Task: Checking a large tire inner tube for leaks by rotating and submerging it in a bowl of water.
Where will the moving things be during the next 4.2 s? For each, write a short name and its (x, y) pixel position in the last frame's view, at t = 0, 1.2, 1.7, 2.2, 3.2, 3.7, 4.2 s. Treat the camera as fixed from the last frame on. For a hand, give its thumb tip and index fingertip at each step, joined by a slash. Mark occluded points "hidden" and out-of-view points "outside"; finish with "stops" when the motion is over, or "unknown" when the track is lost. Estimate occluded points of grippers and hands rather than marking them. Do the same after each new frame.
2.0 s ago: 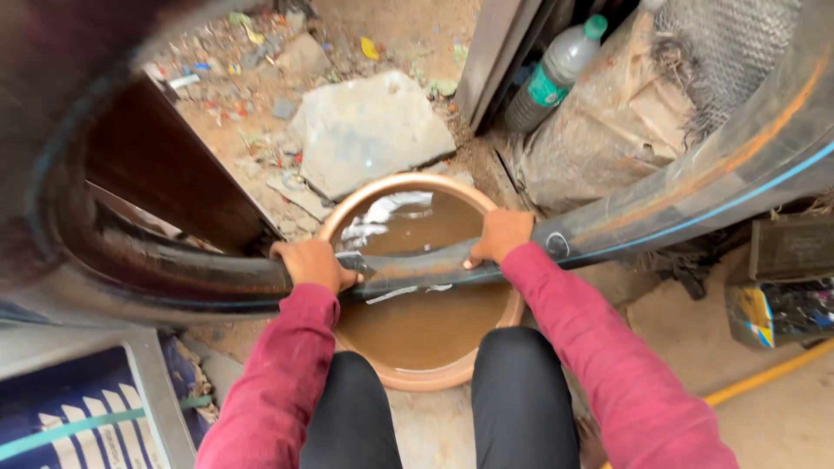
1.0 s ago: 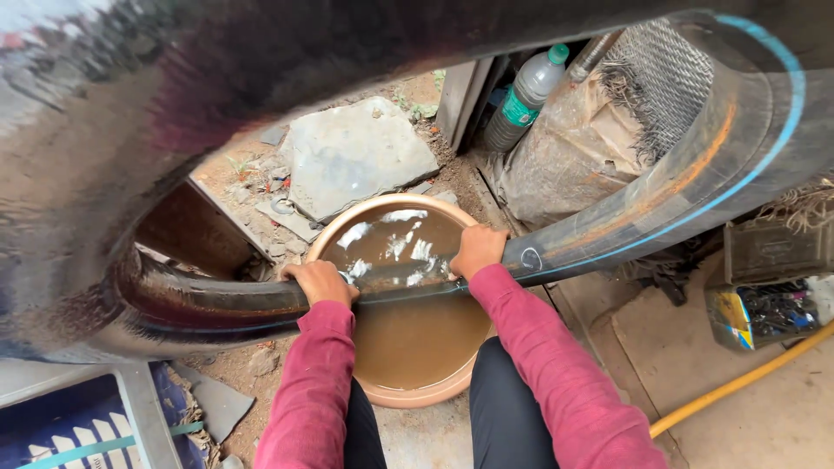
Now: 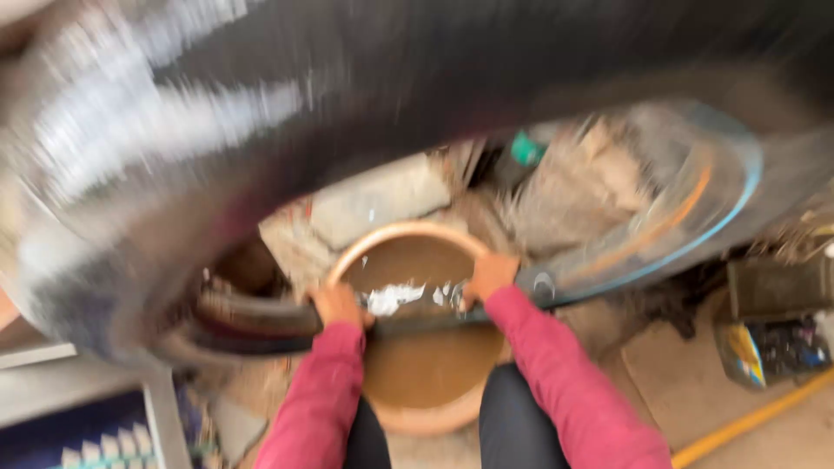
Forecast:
black rubber inner tube: (414, 313) (438, 287) (437, 291) (435, 294) (444, 288) (447, 282) (462, 194)
left hand: (363, 313)/(332, 301) (328, 275)/(295, 234) (381, 307)/(335, 276) (397, 308)/(355, 274) (398, 305)/(357, 275) (386, 296)/(345, 267) (392, 277)/(371, 243)
right hand: (469, 303)/(482, 277) (558, 308)/(547, 261) (507, 315)/(518, 267) (480, 308)/(509, 280) (514, 296)/(546, 270) (513, 288)/(544, 263) (511, 290)/(542, 264)

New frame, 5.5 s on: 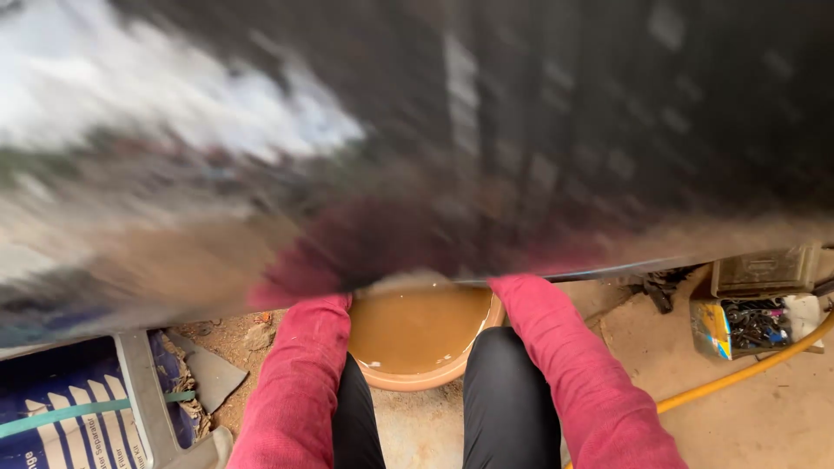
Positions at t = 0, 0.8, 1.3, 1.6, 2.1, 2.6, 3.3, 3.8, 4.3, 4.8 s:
black rubber inner tube: (417, 156) (415, 266) (419, 262) (421, 263) (425, 264) (421, 256) (403, 257) (428, 265) (421, 271) (418, 268)
left hand: (352, 274)/(325, 225) (357, 279)/(332, 268) (358, 276)/(336, 262) (366, 280)/(336, 262) (370, 286)/(326, 256) (341, 284)/(293, 255) (246, 242)/(210, 224) (316, 248)/(315, 245) (345, 296)/(299, 263) (348, 293)/(303, 260)
right hand: (462, 271)/(485, 239) (467, 264)/(492, 226) (473, 256)/(494, 220) (477, 256)/(499, 222) (481, 263)/(507, 224) (560, 236)/(539, 179) (541, 242)/(532, 193) (535, 273)/(536, 225) (504, 275)/(524, 231) (481, 272)/(512, 234)

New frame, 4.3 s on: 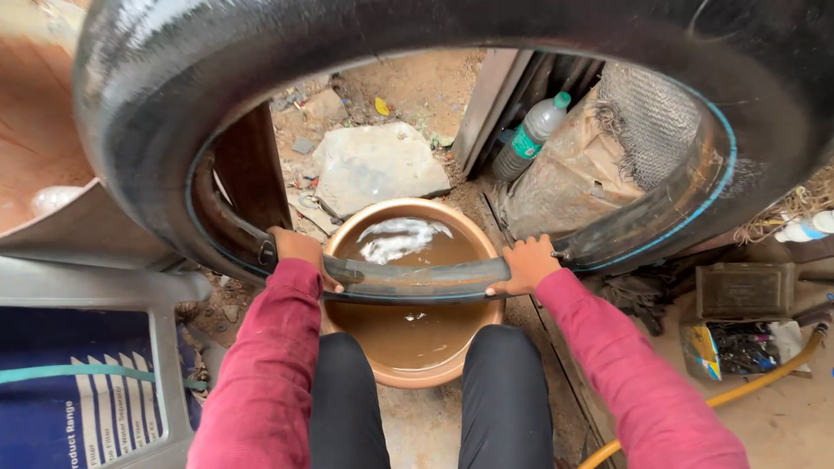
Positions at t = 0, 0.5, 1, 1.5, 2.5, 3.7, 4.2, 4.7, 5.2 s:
black rubber inner tube: (414, 281) (412, 277) (410, 274) (409, 271) (416, 271) (413, 263) (409, 254) (375, 246) (398, 252)
left hand: (340, 293)/(302, 257) (344, 290)/(306, 254) (355, 283)/(330, 241) (350, 284)/(328, 259) (348, 259)/(336, 255) (362, 279)/(335, 256) (349, 274)/(309, 244) (270, 251)/(234, 208) (338, 268)/(292, 240)
right hand: (492, 295)/(515, 258) (471, 289)/(503, 259) (465, 283)/(494, 261) (458, 277)/(486, 226) (468, 268)/(484, 241) (463, 271)/(490, 230) (470, 262)/(495, 227) (480, 257)/(483, 230) (455, 258)/(474, 224)

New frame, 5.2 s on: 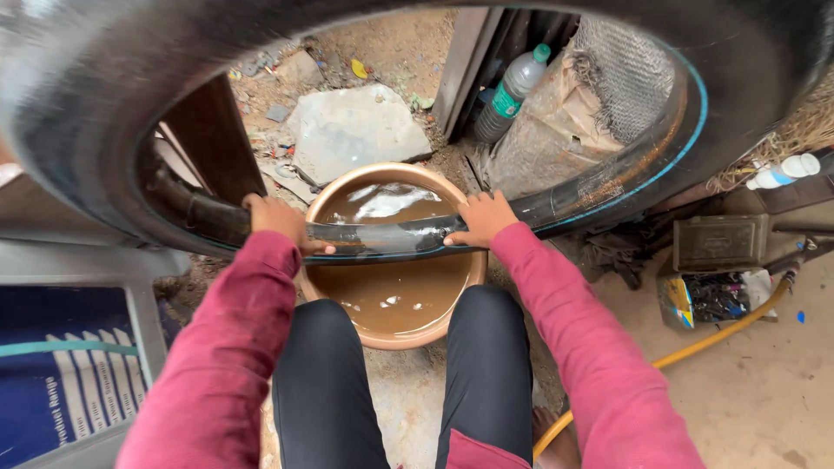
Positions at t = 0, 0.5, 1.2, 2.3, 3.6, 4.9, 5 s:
left hand: (324, 256)/(274, 224) (342, 252)/(292, 224) (352, 255)/(317, 227) (348, 251)/(328, 237) (358, 247)/(321, 227) (309, 256)/(266, 216) (311, 257)/(267, 217)
right hand: (448, 246)/(468, 211) (453, 234)/(489, 212) (451, 239)/(485, 197) (449, 237)/(478, 201) (441, 253)/(457, 227) (434, 218)/(424, 226) (435, 218)/(425, 224)

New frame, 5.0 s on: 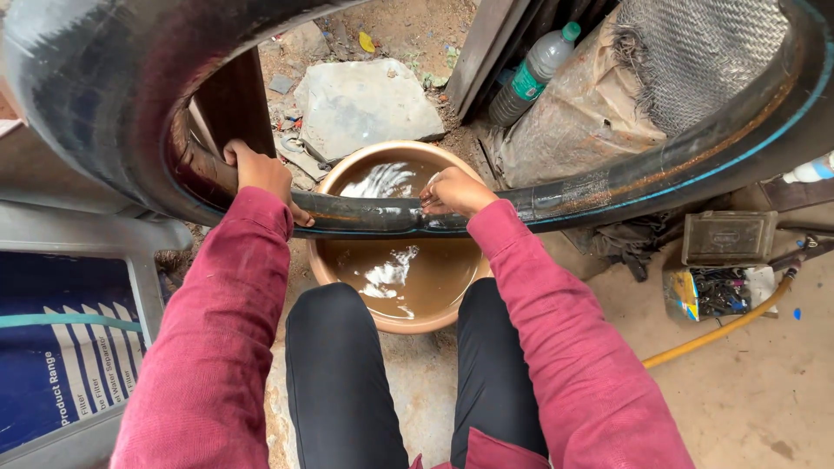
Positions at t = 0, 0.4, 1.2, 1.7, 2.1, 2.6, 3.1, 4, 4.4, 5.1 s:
black rubber inner tube: (378, 216) (378, 217) (377, 219) (378, 222) (379, 222) (385, 221) (425, 226) (380, 250) (382, 246) (393, 249)
left hand: (308, 231)/(262, 191) (311, 230)/(263, 191) (312, 228)/(267, 188) (312, 229)/(271, 188) (315, 231)/(271, 183) (317, 229)/(275, 187) (315, 206)/(310, 197) (309, 256)/(252, 229) (329, 256)/(285, 235) (348, 259)/(311, 234)
right hand: (432, 191)/(422, 198) (437, 209)/(427, 217) (429, 212)/(437, 221) (426, 201)/(436, 211) (432, 200)/(428, 213) (443, 186)/(429, 186) (549, 223)/(535, 186) (441, 249)/(471, 218) (420, 244)/(452, 224) (425, 251)/(457, 233)

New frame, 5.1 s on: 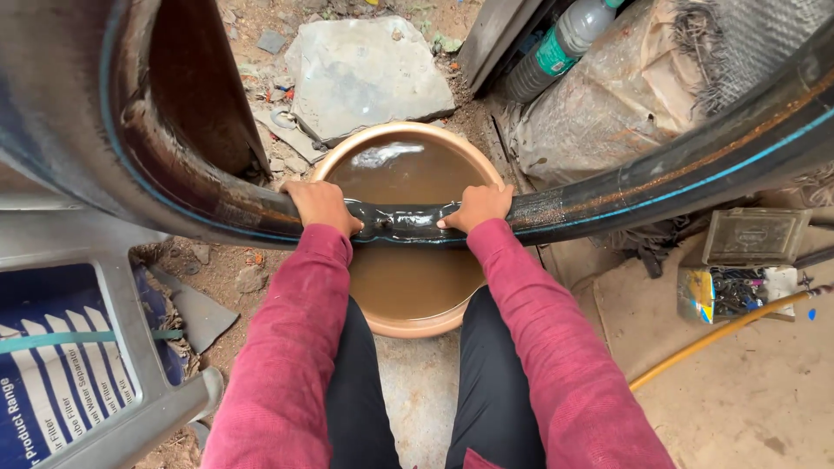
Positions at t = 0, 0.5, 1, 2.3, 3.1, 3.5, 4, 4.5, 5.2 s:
left hand: (355, 231)/(316, 201) (354, 228)/(316, 194) (354, 232)/(320, 194) (323, 212)/(270, 167) (324, 228)/(279, 163) (328, 241)/(292, 201) (332, 249)/(309, 219) (324, 233)/(317, 219) (334, 207)/(323, 209)
right hand: (437, 227)/(471, 210) (442, 232)/(470, 213) (445, 231)/(471, 214) (504, 229)/(520, 171) (465, 237)/(494, 198) (456, 235)/(489, 206) (454, 241)/(491, 211) (452, 238)/(488, 207) (456, 232)/(478, 211)

